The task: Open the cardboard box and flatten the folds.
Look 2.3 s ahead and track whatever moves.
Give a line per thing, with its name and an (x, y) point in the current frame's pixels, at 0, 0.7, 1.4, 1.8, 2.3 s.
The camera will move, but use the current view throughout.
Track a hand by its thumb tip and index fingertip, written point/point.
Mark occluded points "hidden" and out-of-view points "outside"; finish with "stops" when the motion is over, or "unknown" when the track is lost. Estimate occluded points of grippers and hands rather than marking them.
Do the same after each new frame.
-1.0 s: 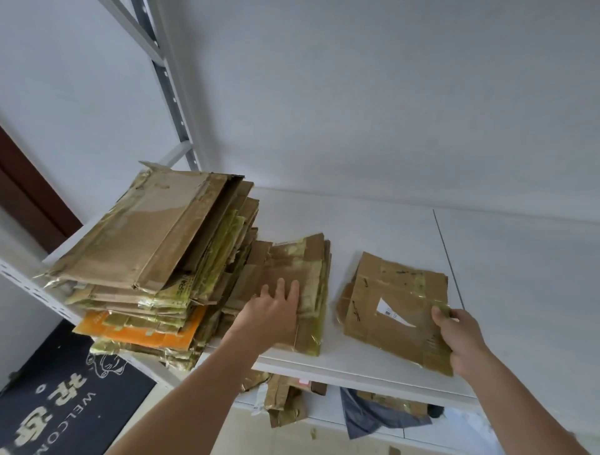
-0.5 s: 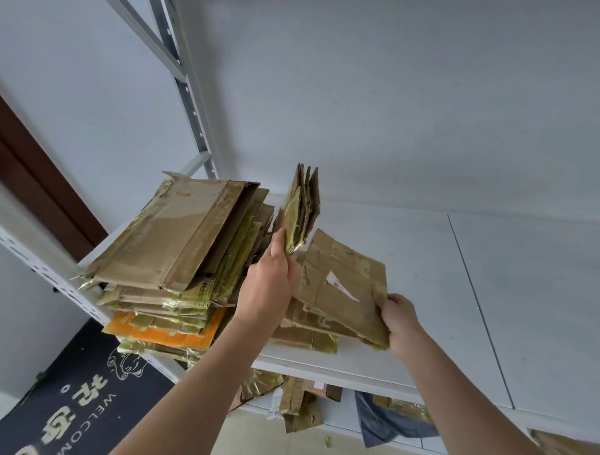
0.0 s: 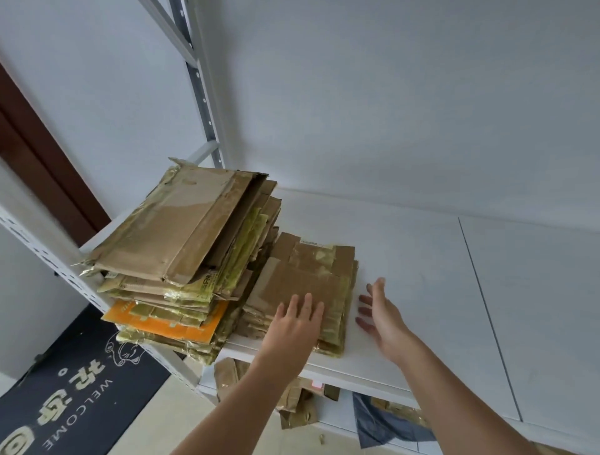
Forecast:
left hand: (304, 335)/(318, 294) (299, 313)/(292, 279) (257, 270)/(217, 209) (243, 276)/(244, 225) (231, 285)/(243, 237)
right hand: (375, 277)/(360, 286) (312, 293)/(326, 268) (316, 289)/(327, 269) (317, 288)/(327, 271) (312, 290)/(328, 274)

